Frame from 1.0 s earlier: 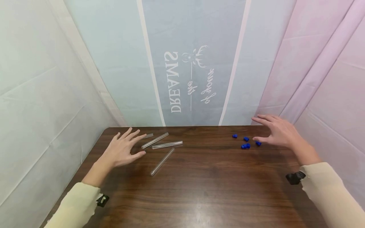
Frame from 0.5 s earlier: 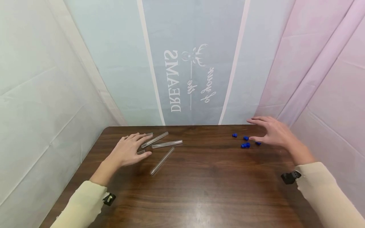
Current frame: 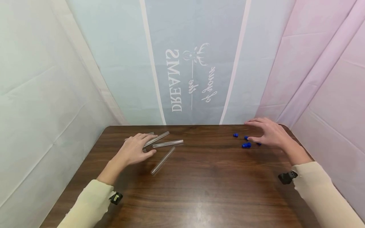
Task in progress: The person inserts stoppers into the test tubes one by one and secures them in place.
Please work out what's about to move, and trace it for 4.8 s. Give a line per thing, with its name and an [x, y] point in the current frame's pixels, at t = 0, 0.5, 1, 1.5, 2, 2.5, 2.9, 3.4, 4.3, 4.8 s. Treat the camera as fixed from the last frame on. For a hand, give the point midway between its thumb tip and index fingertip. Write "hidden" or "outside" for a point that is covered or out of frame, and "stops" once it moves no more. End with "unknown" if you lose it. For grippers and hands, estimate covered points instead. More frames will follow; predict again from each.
clear test tube: [163, 160] [163, 160] [163, 160] [163, 160] [163, 160] [163, 160] [164, 160] [165, 159] [164, 152] [161, 148]
blue stopper: [244, 146] [244, 146] [244, 146] [244, 146] [244, 146] [244, 146] [244, 146] [245, 145] [248, 136] [247, 133]
left hand: [157, 144] [162, 147] [167, 150] [169, 154] [170, 158] [169, 160] [170, 160] [170, 160] [167, 152] [163, 150]
right hand: [251, 132] [250, 135] [249, 139] [247, 145] [248, 148] [249, 149] [249, 149] [249, 147] [251, 139] [250, 136]

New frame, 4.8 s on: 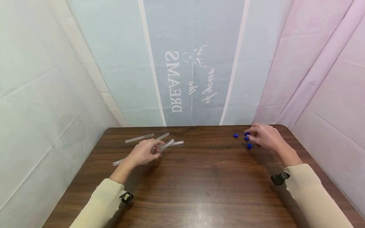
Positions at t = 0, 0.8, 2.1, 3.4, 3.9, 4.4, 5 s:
clear test tube: [161, 149] [160, 144] [162, 146] [169, 146] [171, 146] [175, 146] [180, 145]
blue stopper: [247, 134] [248, 128] [244, 130] [235, 132] [232, 133] [227, 135] [220, 136]
left hand: [164, 151] [161, 147] [163, 147] [169, 147] [173, 147] [176, 148] [181, 146]
right hand: [250, 136] [252, 130] [248, 131] [239, 133] [236, 135] [231, 137] [223, 138]

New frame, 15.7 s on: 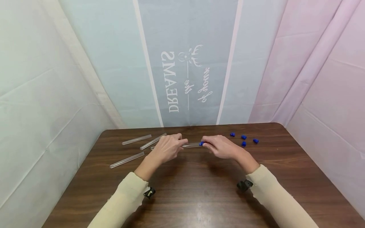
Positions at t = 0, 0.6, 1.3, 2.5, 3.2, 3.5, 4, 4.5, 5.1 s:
clear test tube: [185, 146] [185, 144] [187, 145] [184, 146] [176, 145] [169, 145] [166, 143] [166, 144] [168, 148]
blue stopper: [201, 144] [201, 141] [202, 139] [200, 142] [192, 141] [184, 141] [182, 139] [182, 139] [183, 145]
left hand: [187, 147] [187, 146] [190, 149] [185, 147] [176, 147] [169, 147] [166, 146] [166, 146] [169, 151]
right hand: [207, 148] [205, 144] [204, 140] [208, 140] [222, 135] [229, 132] [232, 130] [235, 130] [239, 134]

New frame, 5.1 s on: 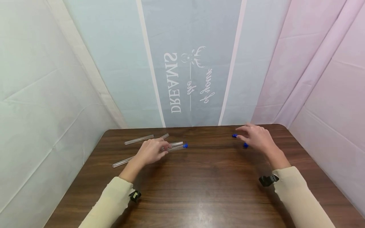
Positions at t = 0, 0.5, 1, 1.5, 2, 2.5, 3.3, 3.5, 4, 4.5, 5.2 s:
clear test tube: [171, 149] [171, 153] [170, 157] [170, 159] stops
blue stopper: [185, 146] [185, 150] [184, 155] [184, 157] stops
left hand: [171, 151] [170, 156] [170, 159] [169, 161] stops
right hand: [241, 135] [245, 138] [246, 142] [247, 145] [247, 147] [250, 146] [249, 145] [249, 145] [250, 145] [249, 146] [254, 148]

